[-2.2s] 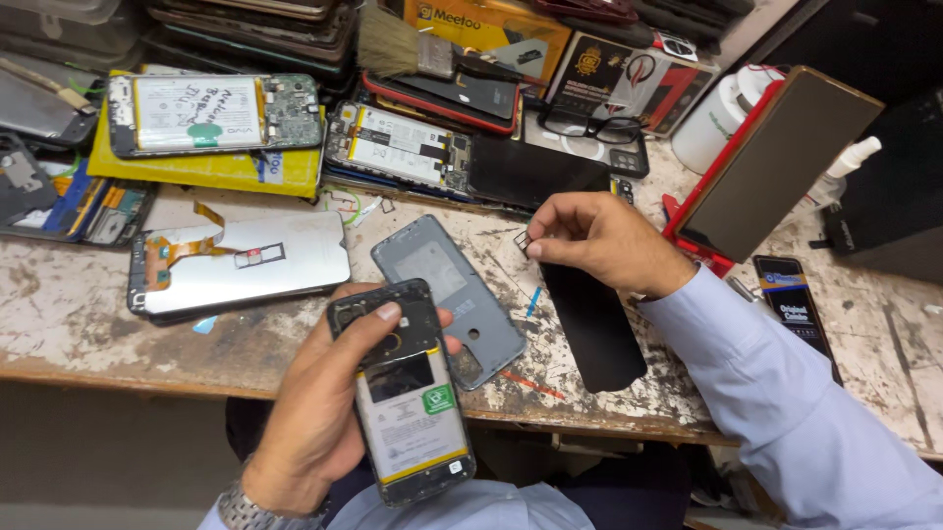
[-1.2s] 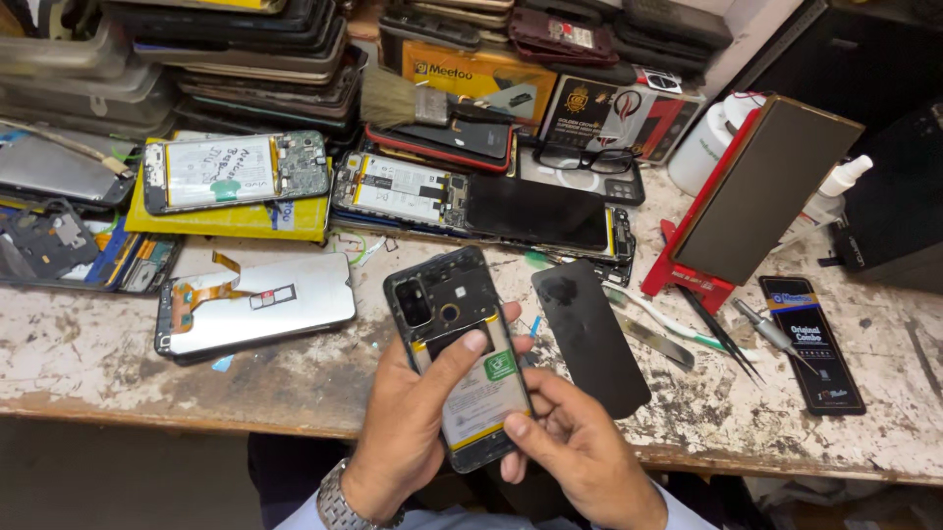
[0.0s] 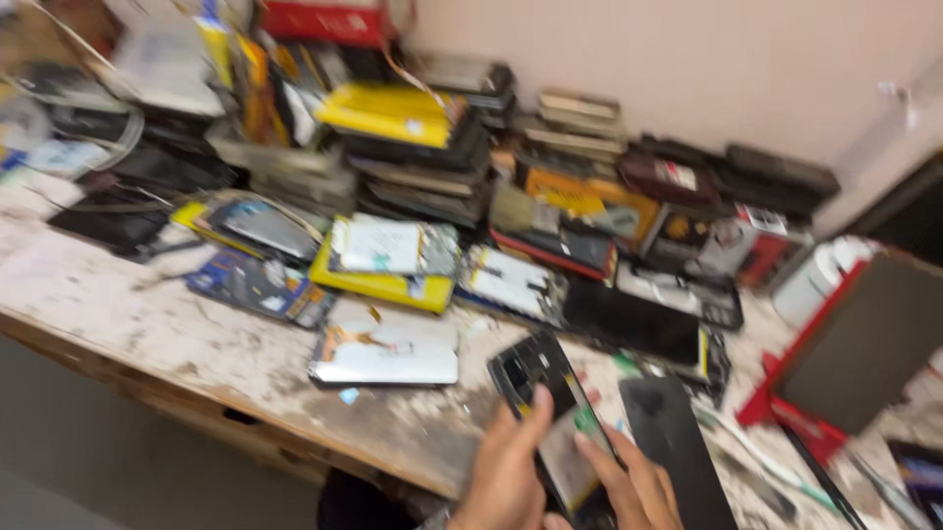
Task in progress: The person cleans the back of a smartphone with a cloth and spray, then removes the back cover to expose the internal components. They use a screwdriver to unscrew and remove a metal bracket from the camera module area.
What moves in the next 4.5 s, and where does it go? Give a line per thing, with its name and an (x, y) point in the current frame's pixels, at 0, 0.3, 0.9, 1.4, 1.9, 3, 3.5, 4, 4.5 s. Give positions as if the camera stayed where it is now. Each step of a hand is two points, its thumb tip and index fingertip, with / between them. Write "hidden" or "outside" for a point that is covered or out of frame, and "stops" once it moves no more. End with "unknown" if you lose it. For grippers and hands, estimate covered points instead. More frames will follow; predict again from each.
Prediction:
opened black smartphone with exposed battery and green sticker: (557, 427) (550, 389) (539, 392) (525, 403) (482, 429) (601, 467) (607, 403) (527, 395) (550, 476)
silver precision screwdriver: (830, 421) (830, 421) (830, 421) (830, 421) (830, 421) outside outside (652, 519) (720, 499)
blue-grey phone back cover: (532, 399) (532, 399) (532, 399) (532, 399) (532, 399) (532, 399) (532, 399) (589, 431) (583, 431)
left hand: (539, 392)/(558, 369) (524, 393)/(517, 356) (483, 363)/(470, 320) (416, 323)/(436, 296) (279, 418)/(304, 377) (555, 476)/(626, 440) (570, 441)/(629, 362) (554, 385)/(546, 350) (555, 457)/(569, 412)
right hand: (554, 509)/(587, 442) (587, 428)/(571, 408) (572, 434)/(570, 419) (537, 468)/(568, 432) (505, 526)/(517, 468) outside outside/(830, 500) outside/(598, 485) (699, 519)/(686, 528)

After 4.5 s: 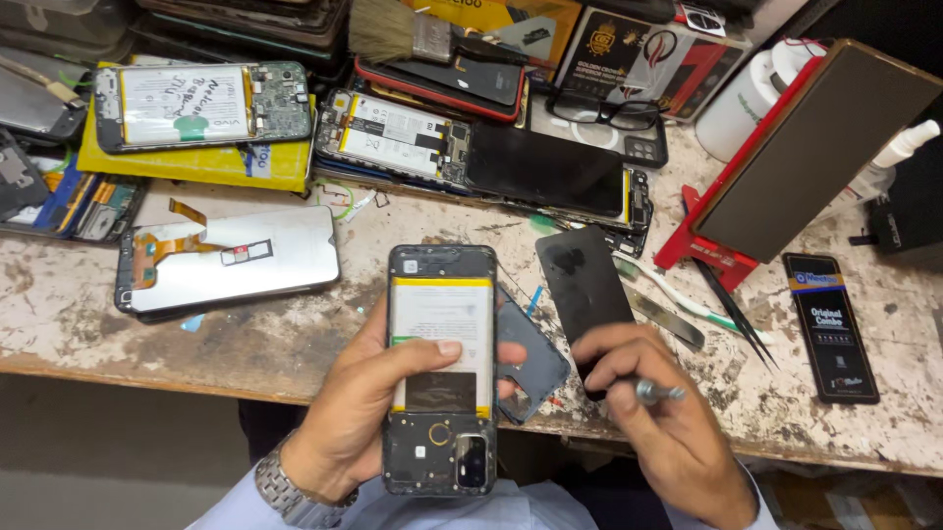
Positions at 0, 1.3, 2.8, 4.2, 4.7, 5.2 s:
opened black smartphone with exposed battery and green sticker: (441, 368) (433, 423) (444, 432) stops
silver precision screwdriver: (653, 392) (632, 345) (542, 352) (535, 351) (517, 355) (502, 359)
left hand: (443, 347)/(462, 284) (404, 296)/(508, 306) (413, 309)/(506, 300) (426, 317)/(511, 301) stops
right hand: (614, 383)/(600, 389) (605, 343)/(684, 329) (558, 359)/(586, 335) (551, 355)/(583, 329) (532, 360)/(565, 329) (524, 377)/(530, 311)

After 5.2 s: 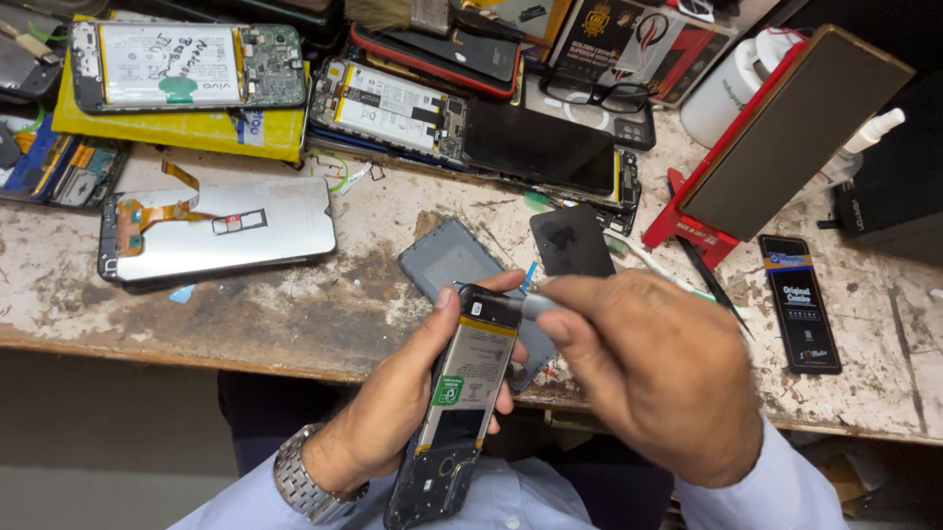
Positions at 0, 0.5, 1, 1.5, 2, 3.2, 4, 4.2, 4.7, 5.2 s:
silver precision screwdriver: (542, 308) (531, 311) (545, 306) (546, 304) (537, 310) (615, 317) (540, 324) (533, 324) (556, 322) (545, 319)
left hand: (440, 290)/(517, 277) (437, 286)/(512, 279) (441, 288)/(513, 279) (442, 286)/(515, 277) (445, 290)/(518, 279) (414, 277)/(509, 298) (439, 285)/(517, 265) (446, 288)/(517, 266) stops
right hand: (539, 343)/(547, 278) (523, 337)/(534, 290) (540, 326)/(531, 280) (532, 324)/(552, 271) (531, 328)/(543, 292) (620, 340)/(626, 315) (541, 344)/(551, 312) (537, 341)/(545, 313) (532, 350)/(549, 300) (535, 346)/(548, 290)

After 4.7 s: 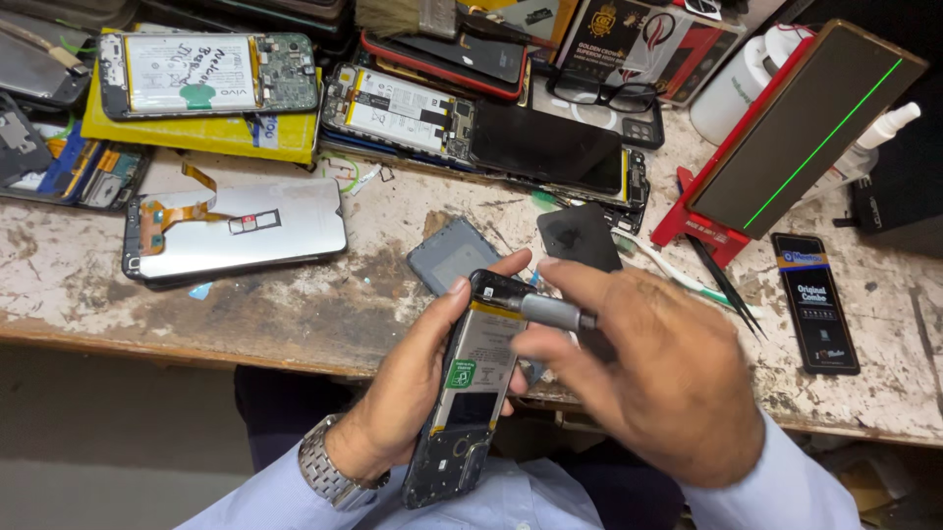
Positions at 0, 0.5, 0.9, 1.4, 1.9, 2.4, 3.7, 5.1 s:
opened black smartphone with exposed battery and green sticker: (469, 389) (466, 389) (464, 392) (464, 394) (467, 394) (449, 387) (467, 396) (476, 371)
silver precision screwdriver: (554, 312) (544, 310) (544, 312) (551, 314) (558, 312) (602, 288) (561, 318) (589, 307)
left hand: (454, 282)/(522, 261) (450, 282)/(520, 262) (446, 283)/(517, 263) (449, 285)/(519, 265) (455, 285)/(524, 267) (413, 274)/(504, 281) (435, 287)/(519, 278) (417, 262)/(528, 259)
right hand: (532, 341)/(547, 290) (535, 337)/(546, 281) (540, 342)/(542, 294) (539, 339)/(548, 301) (540, 343)/(557, 284) (608, 321)/(606, 302) (556, 334)/(567, 305) (590, 322)/(605, 293)

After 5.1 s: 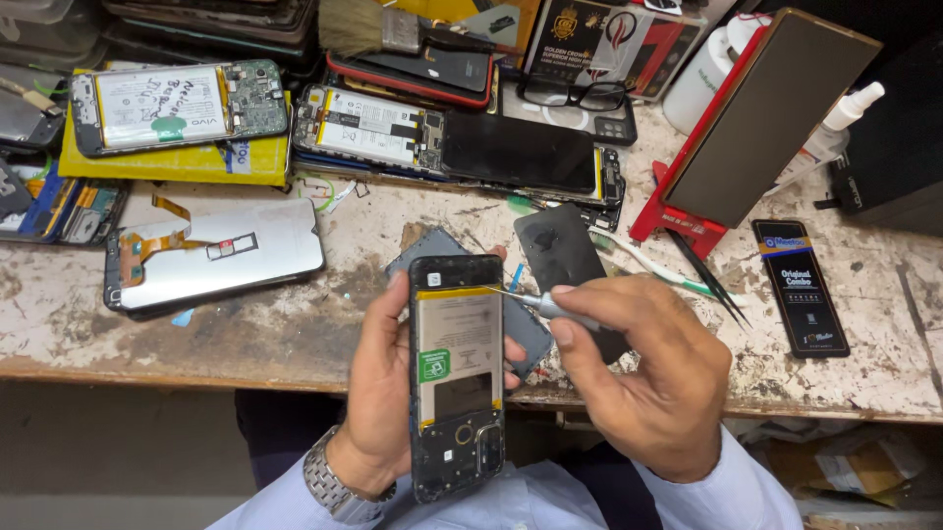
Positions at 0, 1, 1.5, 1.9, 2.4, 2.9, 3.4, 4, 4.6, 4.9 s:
opened black smartphone with exposed battery and green sticker: (457, 377) (459, 384) (454, 385) (453, 389) (448, 386) (452, 386) (441, 406) (445, 402) (450, 404) (456, 404)
silver precision screwdriver: (560, 308) (525, 307) (516, 306) (530, 308) (519, 307) (522, 308) (523, 319) (563, 326) stops
left hand: (393, 272)/(504, 264) (417, 290)/(500, 273) (420, 289)/(499, 275) (417, 290)/(500, 277) (411, 286)/(496, 275) (407, 288)/(494, 279) (390, 307)/(490, 316) (393, 299)/(492, 302) (398, 301)/(499, 307) (413, 311)/(504, 311)
right hand: (563, 322)/(573, 293) (537, 340)/(534, 299) (531, 329)/(519, 292) (541, 323)/(538, 265) (531, 323)/(531, 284) (531, 330)/(531, 302) (532, 340)/(528, 315) (563, 340)/(573, 317) (564, 348)/(570, 324) (556, 345)/(572, 316)

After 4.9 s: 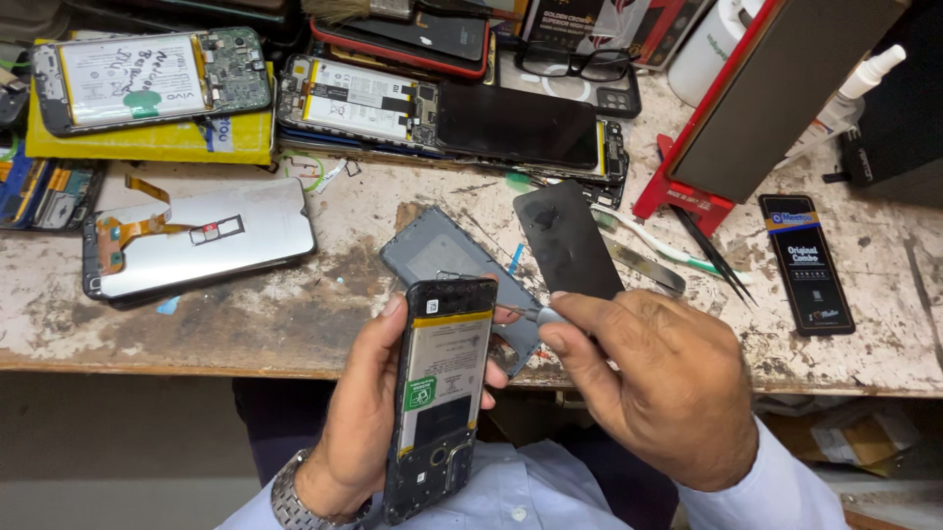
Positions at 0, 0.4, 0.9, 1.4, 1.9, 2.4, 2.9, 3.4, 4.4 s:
opened black smartphone with exposed battery and green sticker: (441, 396) (434, 396) (431, 389) (429, 386) (426, 388) (425, 391) (441, 399) (424, 279) (409, 367)
silver precision screwdriver: (551, 317) (535, 314) (534, 306) (553, 302) (558, 303) (583, 293) (572, 305) (549, 398) (524, 326)
left hand: (393, 299)/(492, 296) (389, 293)/(491, 291) (375, 284)/(481, 283) (377, 282)/(481, 283) (372, 279)/(477, 282) (366, 284)/(469, 281) (385, 294)/(488, 294) (297, 239)/(405, 170) (334, 270)/(442, 230)
right hand: (546, 333)/(563, 303) (546, 348)/(544, 304) (551, 340)/(545, 289) (548, 326)/(545, 282) (537, 333)/(549, 276) (580, 331)/(564, 310) (581, 342)/(568, 313) (578, 394)/(563, 375) (544, 332)/(548, 312)

